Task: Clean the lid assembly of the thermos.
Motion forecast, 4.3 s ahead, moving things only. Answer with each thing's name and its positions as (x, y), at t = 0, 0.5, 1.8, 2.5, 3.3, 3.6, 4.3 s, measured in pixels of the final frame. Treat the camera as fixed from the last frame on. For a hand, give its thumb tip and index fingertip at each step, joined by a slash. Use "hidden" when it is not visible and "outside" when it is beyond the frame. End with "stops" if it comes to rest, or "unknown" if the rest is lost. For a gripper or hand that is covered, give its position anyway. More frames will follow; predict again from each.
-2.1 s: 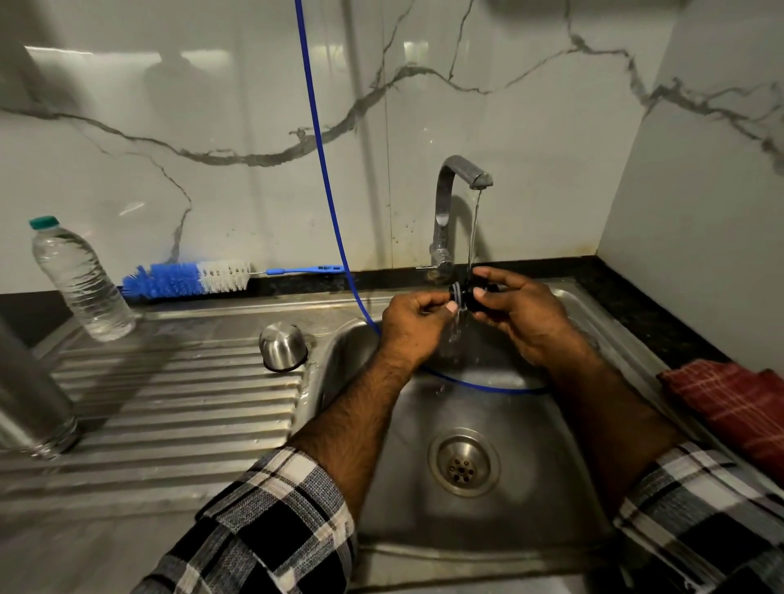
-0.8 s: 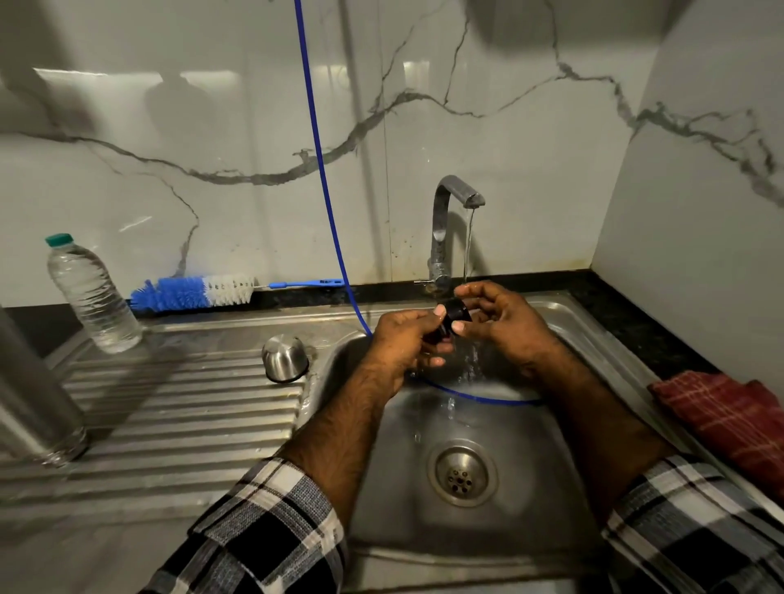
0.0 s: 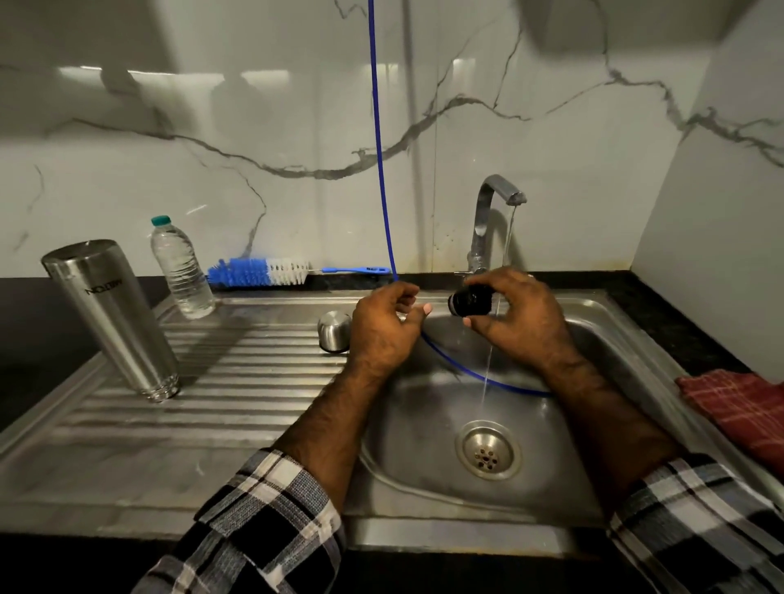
black thermos stopper: (472, 301) (462, 319) (267, 357) (286, 357) stops
steel thermos cup lid: (334, 332) (334, 332) hidden (372, 307) (497, 313) (492, 312) (486, 305)
left hand: (427, 302)/(415, 289) (420, 297)/(412, 289) (237, 318)/(232, 322) (326, 278)/(324, 285) (487, 310)/(487, 306) (481, 306)/(484, 303) (481, 300)/(489, 302)
right hand: (467, 318)/(474, 276) (453, 333)/(461, 297) (268, 376)/(286, 343) (369, 327)/(373, 293) (511, 279)/(493, 293) (500, 283)/(492, 297) (495, 284)/(487, 294)

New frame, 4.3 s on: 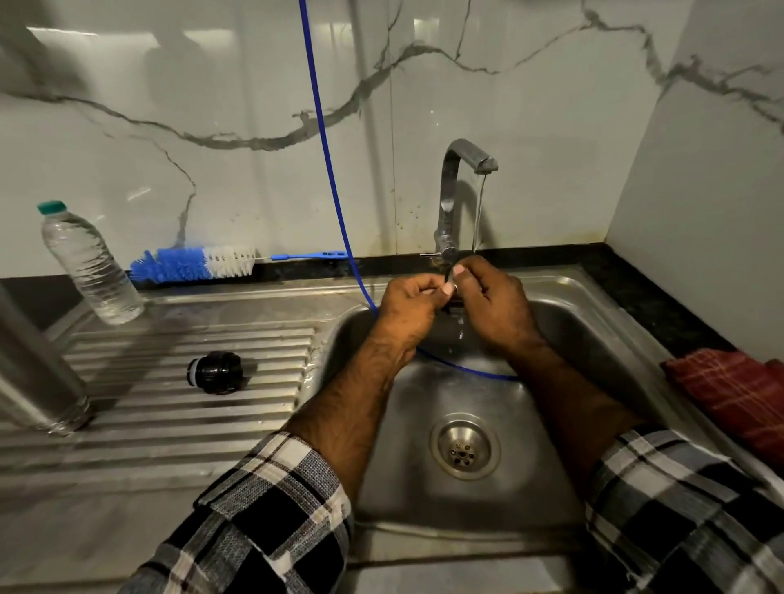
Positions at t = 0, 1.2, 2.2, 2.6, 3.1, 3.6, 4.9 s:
left hand: (449, 287)/(457, 289) (447, 285)/(454, 281) (429, 287)/(440, 287) (430, 283)/(438, 286) (432, 281)/(441, 283) (436, 272)/(444, 285) (436, 276)/(446, 278)
right hand: (463, 269)/(455, 280) (466, 249)/(459, 273) (460, 269)/(449, 293) (465, 271)/(453, 293) (461, 254)/(453, 287) (463, 268)/(464, 281) (507, 227)/(458, 254)

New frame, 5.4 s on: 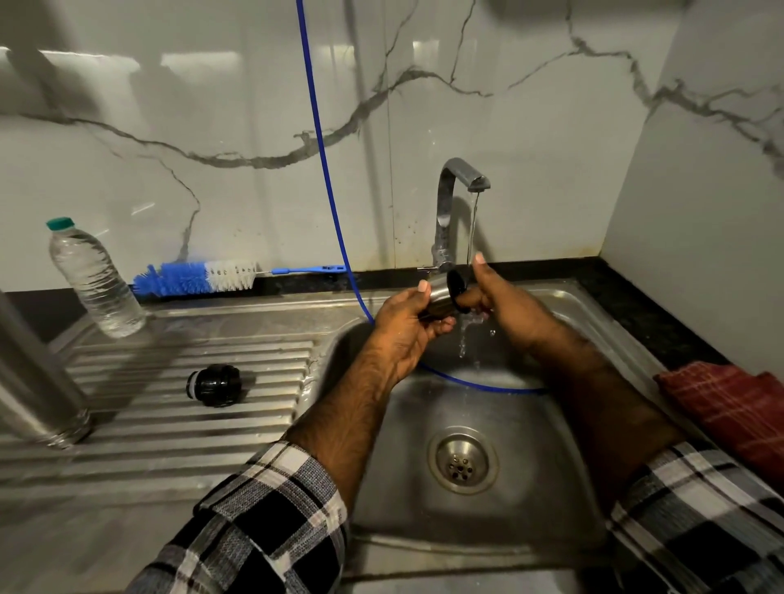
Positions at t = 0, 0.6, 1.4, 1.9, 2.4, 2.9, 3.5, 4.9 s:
steel thermos cup lid: (442, 295) (462, 296) (467, 310) (457, 280) (456, 296) (453, 306) (450, 309) (469, 319)
left hand: (424, 285)/(436, 293) (436, 289)/(453, 295) (441, 294)/(461, 311) (394, 283)/(412, 298) (389, 283)/(403, 294) (392, 286)/(400, 294) (390, 285)/(399, 292) (433, 258)/(440, 241)
right hand: (476, 254)/(448, 307) (491, 246)/(454, 304) (481, 267)/(475, 303) (468, 305)/(453, 291) (478, 289)/(459, 294) (436, 313)/(450, 321) (454, 291)/(448, 306) (465, 340)/(477, 297)

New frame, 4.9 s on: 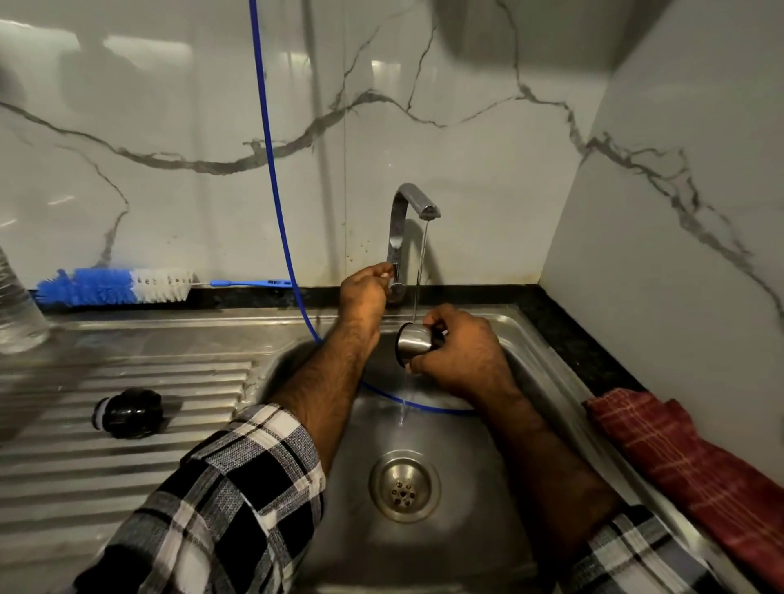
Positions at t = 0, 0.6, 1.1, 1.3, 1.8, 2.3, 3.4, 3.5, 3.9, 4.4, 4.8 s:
steel thermos cup lid: (415, 344) (411, 339) (399, 345) (400, 344) (398, 341) (402, 336) (405, 324) (401, 355) (395, 356) (242, 320) (132, 344)
left hand: (382, 280)/(391, 264) (364, 296)/(362, 291) (353, 333)/(348, 327) (353, 333)/(348, 328) (352, 327)/(350, 326) (354, 328)/(352, 327) (356, 332)/(354, 328) (356, 331)/(354, 329) (331, 337)/(327, 328) (156, 298)/(155, 301) (71, 310)/(64, 323)
right hand: (410, 366)/(424, 323) (405, 365)/(417, 320) (401, 365)/(394, 319) (400, 362)/(396, 318) (390, 359)/(401, 315) (393, 350)/(409, 308) (393, 344)/(416, 311) (393, 361)/(411, 330) (390, 355)/(411, 328) (234, 333)/(264, 304) (124, 369)/(148, 327)

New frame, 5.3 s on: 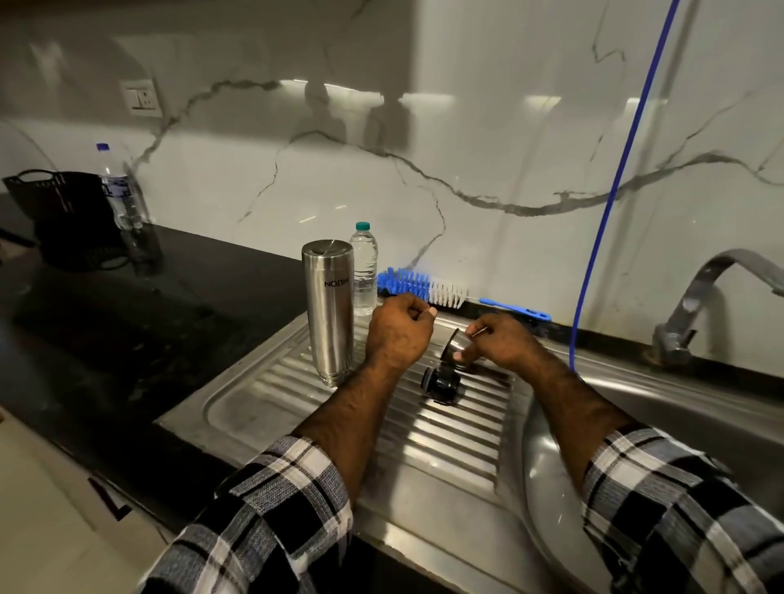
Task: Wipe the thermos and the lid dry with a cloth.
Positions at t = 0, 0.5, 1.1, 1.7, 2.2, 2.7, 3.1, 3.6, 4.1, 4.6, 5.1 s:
steel thermos body: (331, 310) (331, 310) (331, 310) (331, 310) (331, 310) (331, 310) (331, 310) (331, 310) (330, 320) (451, 268) (661, 386)
red checked cloth: outside outside outside outside outside outside outside (527, 378) (447, 367) (584, 311) (744, 377)
left hand: (433, 307)/(428, 313) (446, 308)/(439, 310) (656, 471)/(648, 430) (692, 486)/(706, 457) outside outside outside (449, 261)/(431, 246) (373, 258)/(343, 240) (446, 181)/(410, 209) (608, 328)/(608, 351)
right hand: (457, 361)/(467, 339) (470, 350)/(477, 333) (736, 522)/(729, 492) outside outside outside outside (545, 327)/(511, 326) (466, 325)/(446, 324) (590, 264)/(577, 258) (682, 412)/(692, 346)

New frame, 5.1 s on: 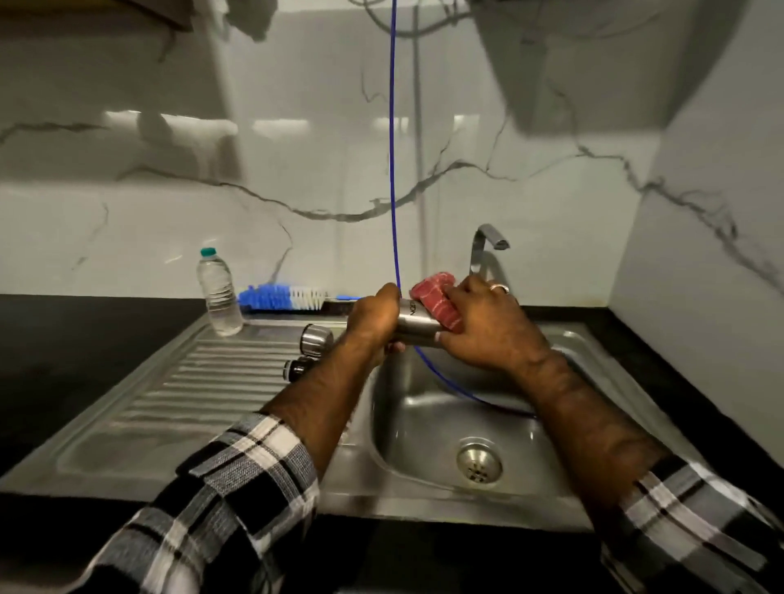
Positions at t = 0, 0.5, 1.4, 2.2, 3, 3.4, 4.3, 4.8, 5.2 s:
steel thermos body: (439, 323) (435, 328) (415, 326) (405, 321) (416, 316) (406, 320) (421, 322) (432, 335) (425, 367)
red checked cloth: (439, 298) (423, 330) (399, 330) (409, 329) (471, 291) (470, 287) (461, 287) (429, 330) (405, 351)
left hand: (397, 291)/(405, 308) (389, 294)/(397, 310) (391, 281)/(382, 317) (375, 275)/(373, 303) (359, 308)/(365, 329) (345, 306)/(348, 327) (367, 326)/(381, 347) (362, 255)/(362, 291) (398, 281)/(385, 302)
right hand: (439, 334)/(444, 290) (432, 363)/(422, 290) (397, 356)/(405, 315) (414, 357)/(415, 299) (473, 275)/(452, 287) (465, 266)/(472, 275) (440, 282)/(451, 285) (411, 346)/(423, 320) (388, 369)/(401, 333)

